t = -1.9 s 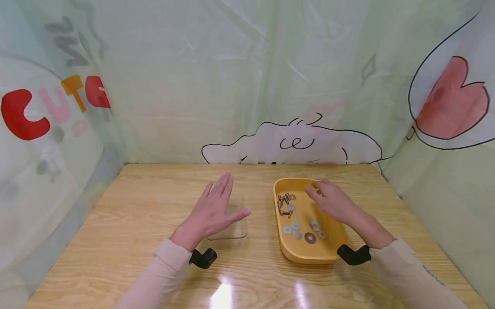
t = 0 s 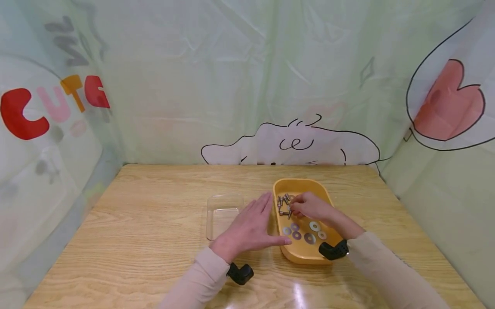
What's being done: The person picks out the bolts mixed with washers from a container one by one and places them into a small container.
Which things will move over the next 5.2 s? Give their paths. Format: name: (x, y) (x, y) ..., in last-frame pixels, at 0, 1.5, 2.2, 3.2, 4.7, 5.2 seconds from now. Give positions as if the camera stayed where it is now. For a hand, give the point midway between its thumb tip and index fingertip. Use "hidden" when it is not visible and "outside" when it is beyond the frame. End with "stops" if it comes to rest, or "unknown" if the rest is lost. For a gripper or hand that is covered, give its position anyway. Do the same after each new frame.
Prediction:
small metal bolt: (285, 214) (286, 215) (285, 223) hidden (283, 207) (277, 205)
right hand: (300, 206) (300, 209) (296, 212) (289, 217) (293, 202) (285, 199)

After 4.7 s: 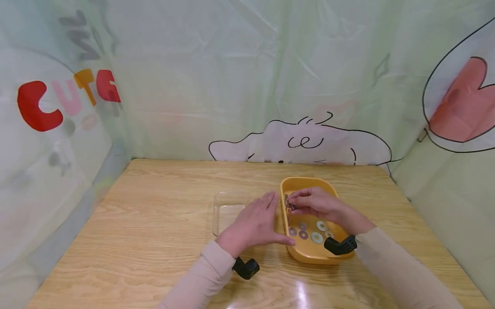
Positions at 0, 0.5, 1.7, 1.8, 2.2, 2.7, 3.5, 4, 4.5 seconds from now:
small metal bolt: (291, 206) (285, 204) (258, 201) (256, 201) (245, 206) (233, 208) (225, 223) stops
left hand: (297, 216) (281, 213) (243, 211) (241, 212) unknown
right hand: (300, 201) (293, 198) (265, 196) (263, 197) (253, 202) (243, 205) (241, 209) (243, 207) (253, 201)

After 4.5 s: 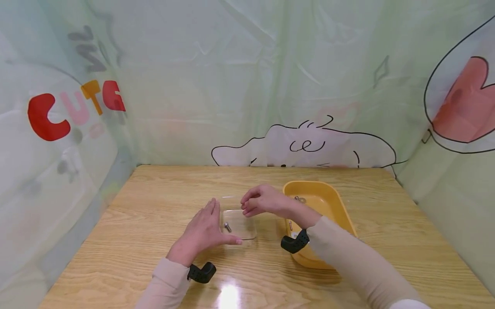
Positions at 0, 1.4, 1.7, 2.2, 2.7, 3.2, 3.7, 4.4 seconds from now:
left hand: (240, 219) (267, 215) (273, 216) (284, 220) (294, 225) (304, 230) (310, 231) (311, 231)
right hand: (254, 205) (296, 197) (302, 199) (308, 202) (309, 207) (307, 214) (303, 217) (300, 218)

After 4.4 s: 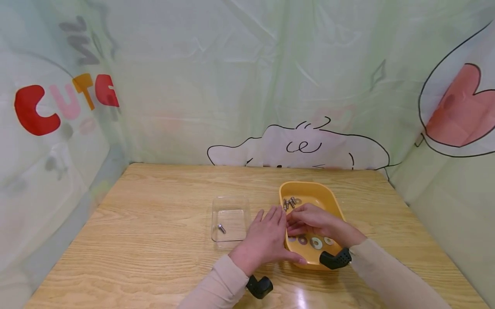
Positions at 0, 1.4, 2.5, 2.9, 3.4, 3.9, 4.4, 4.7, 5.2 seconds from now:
small metal bolt: hidden hidden (292, 211) (288, 209) (278, 209) (267, 207) (257, 207) (251, 208) (241, 211)
left hand: (307, 232) (307, 232) (295, 228) (283, 225) (269, 220) unknown
right hand: (296, 219) (295, 218) (300, 206) (296, 204) (286, 203) (274, 203) (267, 205) (261, 206) (250, 209)

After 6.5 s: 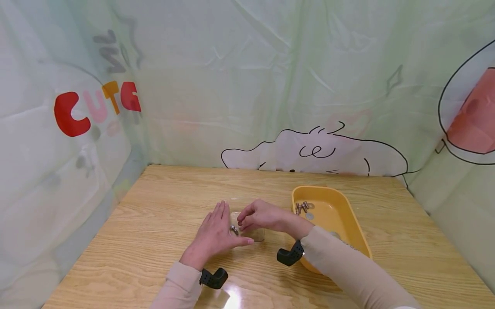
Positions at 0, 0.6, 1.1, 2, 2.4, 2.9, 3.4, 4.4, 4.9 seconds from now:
small metal bolt: (241, 228) (248, 232) (255, 235) stops
right hand: (252, 222) (254, 219) (270, 209) (301, 200) (312, 199) (315, 202) (314, 205) (311, 208) (310, 211)

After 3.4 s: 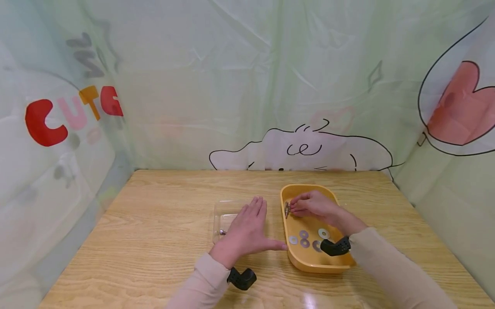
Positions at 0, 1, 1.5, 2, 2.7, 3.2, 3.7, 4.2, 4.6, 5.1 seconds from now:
small metal bolt: hidden hidden hidden hidden hidden hidden hidden (290, 216) (291, 213) (285, 207)
right hand: (303, 204) (300, 206) (299, 209) (296, 210) (297, 213) (296, 213) (296, 214) (298, 210) (300, 207) (294, 201)

